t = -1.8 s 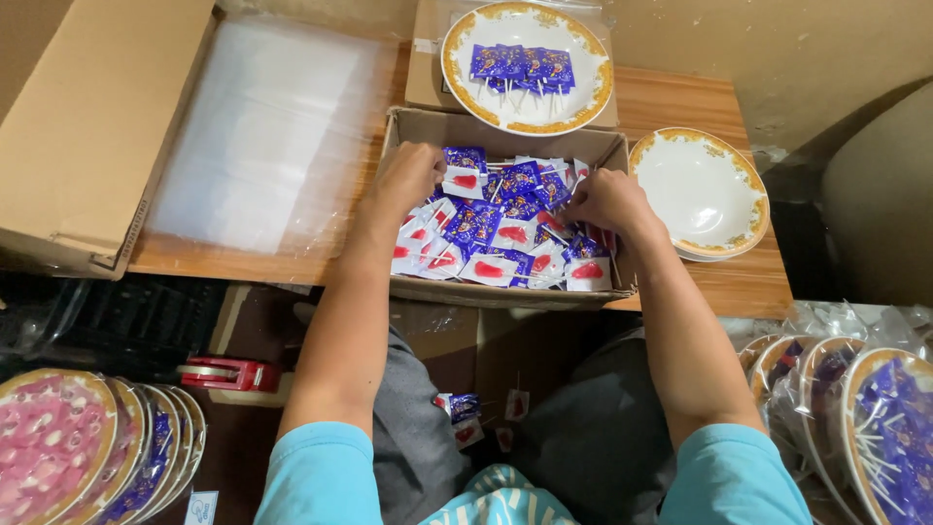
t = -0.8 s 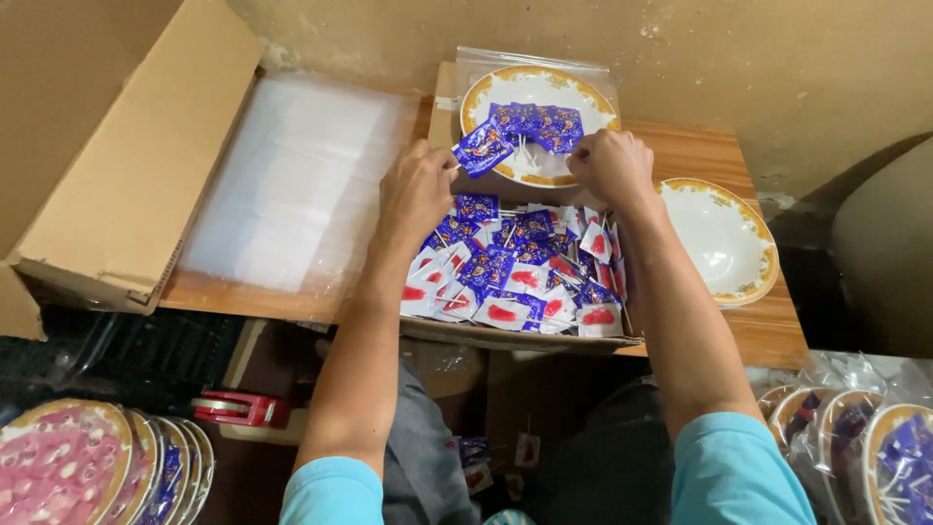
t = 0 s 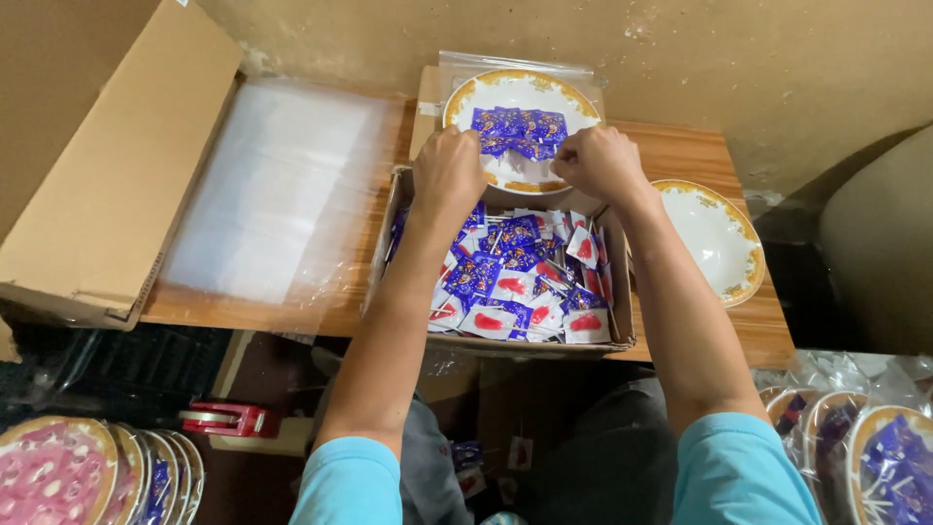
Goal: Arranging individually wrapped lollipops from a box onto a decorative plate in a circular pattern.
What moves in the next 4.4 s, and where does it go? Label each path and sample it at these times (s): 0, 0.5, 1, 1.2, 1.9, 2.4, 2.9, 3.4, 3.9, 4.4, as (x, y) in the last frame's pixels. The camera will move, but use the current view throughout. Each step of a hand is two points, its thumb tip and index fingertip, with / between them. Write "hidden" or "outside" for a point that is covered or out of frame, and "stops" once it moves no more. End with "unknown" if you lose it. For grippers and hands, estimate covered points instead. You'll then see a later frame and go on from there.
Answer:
purple wrapped lollipop: (496, 139) (492, 122) (499, 117) (495, 120) (495, 120) (495, 120) (495, 120) (495, 120) (495, 120) hidden
purple wrapped lollipop: (538, 143) (564, 107) (549, 126) (549, 126) (549, 126) (549, 126) (549, 126) (549, 126) (549, 126) hidden
purple wrapped lollipop: hidden hidden hidden hidden (474, 215) (471, 223) (460, 208) (462, 168) (522, 146) (493, 107)
purple wrapped lollipop: hidden hidden hidden hidden (524, 230) (524, 230) (526, 220) (576, 152) (579, 109) (549, 118)
left hand: (464, 163)/(468, 159) (498, 163)/(501, 150) (504, 129)/(497, 119) (436, 144)/(437, 142) (456, 216)/(467, 201) (457, 225)/(464, 225) (469, 229)/(457, 234) (443, 201)/(442, 208) (501, 182)/(501, 176) (496, 141)/(498, 137)
right hand: (559, 166)/(561, 164) (585, 134)/(584, 136) (539, 141)/(561, 159) (591, 152)/(595, 172) (555, 234)/(551, 226) (559, 249)/(559, 243) (563, 238)/(564, 231) (603, 181)/(602, 177) (605, 138)/(603, 137) (562, 146)/(565, 144)

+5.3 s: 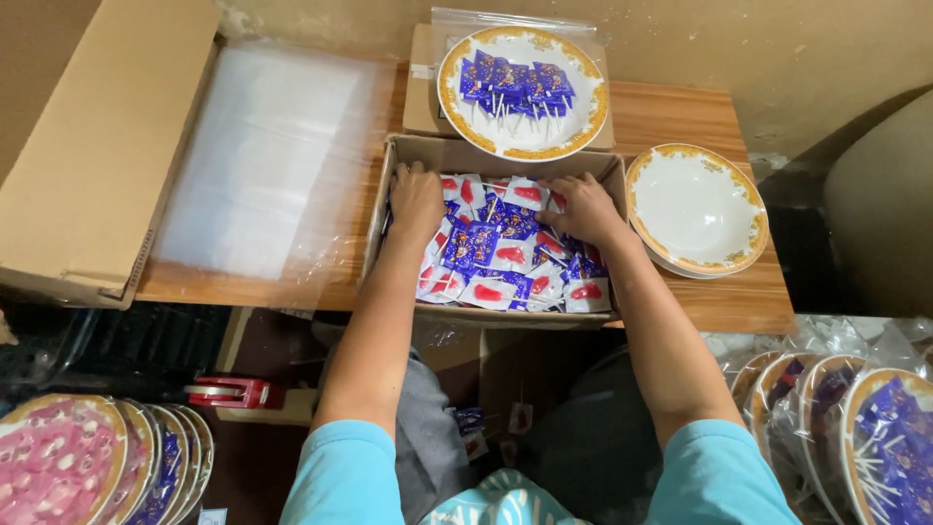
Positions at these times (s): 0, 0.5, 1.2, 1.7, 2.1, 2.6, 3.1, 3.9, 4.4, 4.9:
purple wrapped lollipop: hidden hidden (458, 180) (453, 174) (449, 176) (451, 178) (452, 178) (463, 184) (448, 164) (456, 115)
purple wrapped lollipop: hidden hidden hidden hidden hidden hidden hidden (541, 222) (543, 210) (532, 104)
left hand: (429, 197)/(429, 188) (423, 181)/(425, 182) (427, 207)/(439, 188) (429, 196)/(439, 183) (432, 196)/(436, 181) (432, 194)/(437, 182) (433, 194)/(436, 183) (432, 205)/(435, 205) (430, 195)/(432, 192) (432, 155)/(434, 154)
right hand: (537, 218)/(539, 185) (539, 224)/(528, 197) (523, 226)/(512, 211) (523, 204)/(518, 198) (509, 208)/(508, 211) (502, 210)/(490, 199) (502, 218)/(487, 206) (547, 214)/(554, 209) (574, 233)/(577, 232) (554, 126)/(557, 126)

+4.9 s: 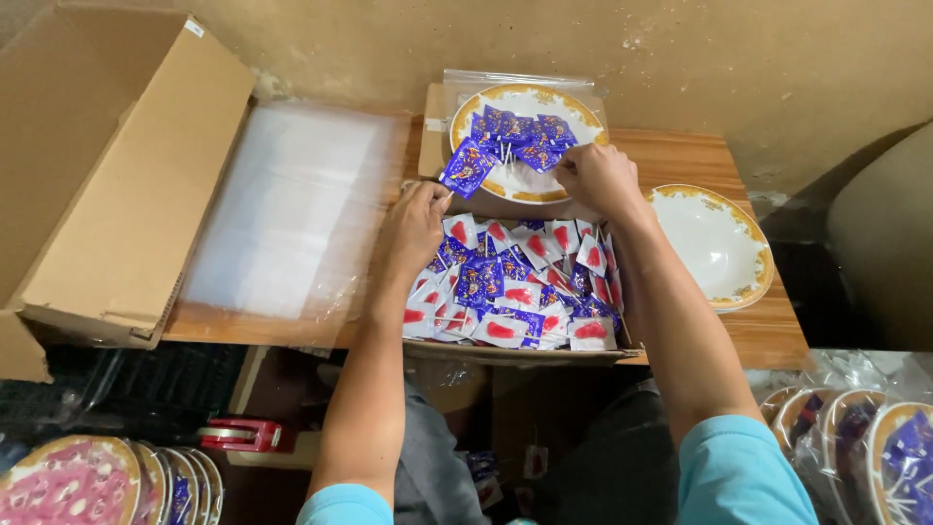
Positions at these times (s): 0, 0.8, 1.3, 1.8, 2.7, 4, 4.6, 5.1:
purple wrapped lollipop: (468, 166) (491, 158) (502, 158) (489, 131) (490, 132) (490, 132) (490, 132) hidden
purple wrapped lollipop: (538, 153) (541, 148) (556, 119) (554, 135) (553, 133) (553, 133) (553, 133) hidden
purple wrapped lollipop: hidden hidden hidden hidden hidden (487, 187) (507, 155) (490, 130)
purple wrapped lollipop: hidden hidden hidden hidden hidden (586, 156) (586, 124) (565, 131)
left hand: (447, 202)/(448, 201) (483, 184)/(477, 185) (488, 184)/(486, 185) (480, 146)/(472, 145) (445, 251)/(451, 248) (464, 223)/(465, 217) (486, 187)/(489, 182) (523, 167)/(516, 156)
right hand: (560, 173)/(562, 173) (563, 164)/(566, 167) (569, 142)/(572, 146) (564, 154)/(571, 152) (548, 274)/(554, 272) (601, 178)/(605, 182) (605, 143)/(607, 147) (571, 159)/(567, 164)

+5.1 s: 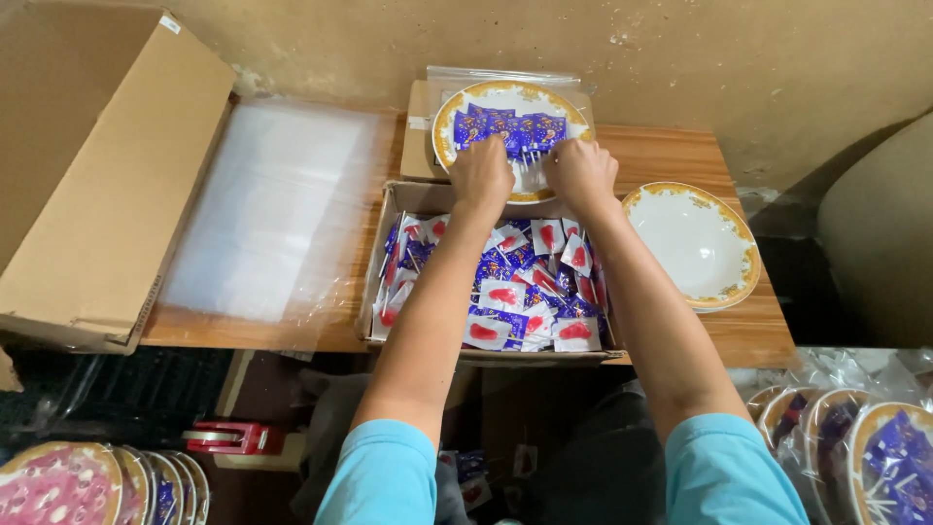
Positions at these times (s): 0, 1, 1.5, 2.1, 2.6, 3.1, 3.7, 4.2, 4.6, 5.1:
purple wrapped lollipop: hidden hidden hidden (439, 192) (483, 172) (488, 146) (474, 125) (473, 136) stops
purple wrapped lollipop: hidden hidden hidden (526, 237) (547, 151) (547, 143) (545, 133) stops
left hand: (506, 168)/(499, 157) (440, 233)/(444, 236) (461, 261)/(439, 248) (429, 227)/(429, 235) (469, 202)/(468, 210) (482, 175)/(478, 180) (492, 153)/(473, 133) (434, 172)/(428, 171) (443, 246)/(455, 238) (437, 240)/(447, 241)
right hand: (554, 160)/(552, 164) (559, 252)/(560, 248) (548, 269)/(560, 261) (564, 251)/(565, 246) (568, 174)/(571, 172) (574, 144)/(578, 144) (525, 159)/(551, 139) (596, 173)/(580, 174) (546, 291)/(544, 278) (561, 240)/(559, 235)

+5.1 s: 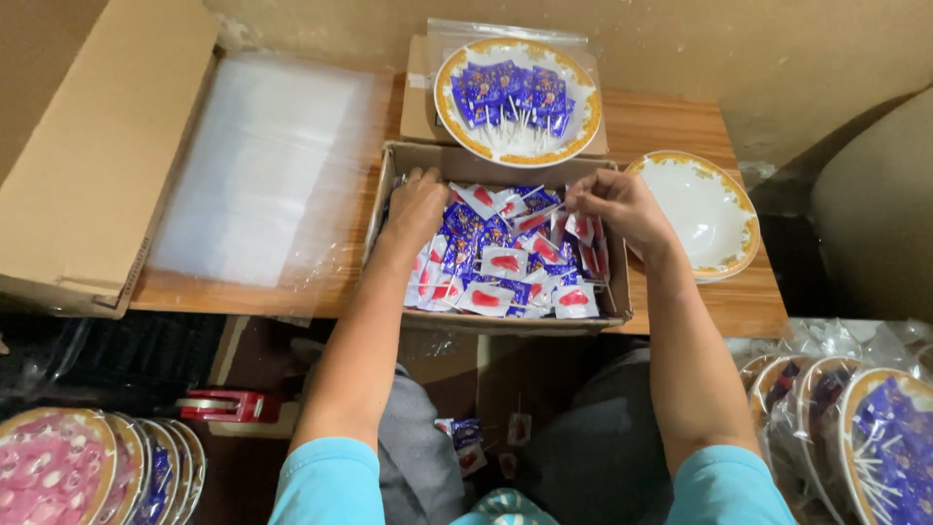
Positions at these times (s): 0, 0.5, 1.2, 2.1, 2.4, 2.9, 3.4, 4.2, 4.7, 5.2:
purple wrapped lollipop: hidden hidden (464, 214) (471, 136) (510, 120) (476, 86) (479, 104) stops
purple wrapped lollipop: hidden hidden (550, 151) (553, 105) (560, 80) (551, 87) stops
left hand: (436, 207)/(446, 207) (437, 218)/(437, 214) (447, 196)/(448, 198) (447, 155)/(440, 158) (488, 147)/(484, 147) (493, 119)/(492, 107) (434, 143)/(432, 145) (452, 193)/(462, 191) (456, 190)/(463, 197) (463, 197)/(468, 194)
right hand: (567, 204)/(565, 198) (561, 231)/(566, 224) (581, 188)/(581, 181) (569, 136)/(571, 134) (574, 106)/(579, 106) (552, 122)/(556, 119) (612, 145)/(607, 154) (585, 224)/(568, 218) (562, 235)/(571, 222) (560, 234)/(567, 217)

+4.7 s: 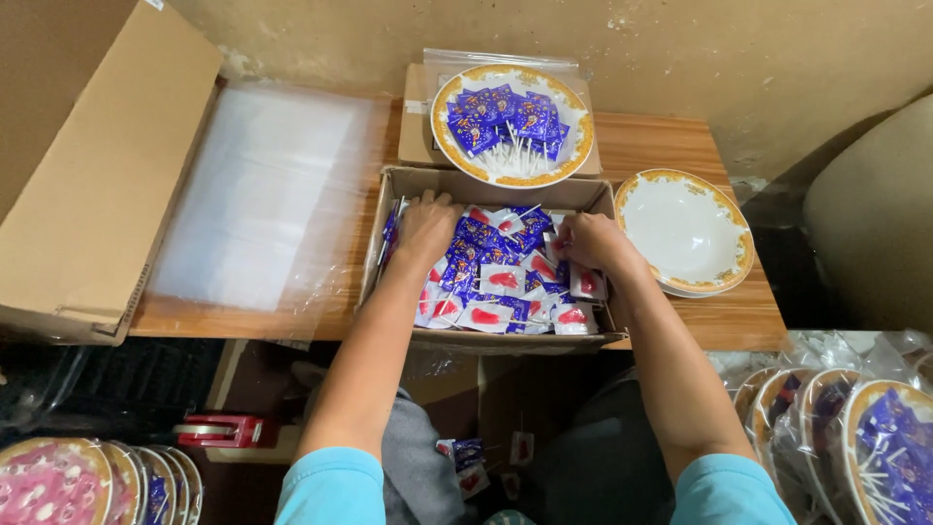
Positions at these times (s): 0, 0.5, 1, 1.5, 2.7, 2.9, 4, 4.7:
purple wrapped lollipop: hidden (481, 227) (489, 215) (466, 173) (480, 147) (480, 149) (480, 128) (469, 130)
purple wrapped lollipop: hidden hidden hidden hidden (566, 117) (554, 129) stops
left hand: (449, 214)/(456, 220) (456, 221)/(461, 218) (465, 209)/(467, 203) (446, 200)/(447, 191) (459, 186)/(465, 175) (461, 181)/(468, 175) (479, 148)/(473, 135) (461, 222)/(470, 222)
right hand: (555, 256)/(564, 243) (553, 255)/(559, 239) (560, 215)/(560, 205) (584, 254)/(579, 248) (580, 147)/(586, 141) (574, 154)/(577, 149) (550, 151)/(548, 140) (546, 229)/(535, 221)

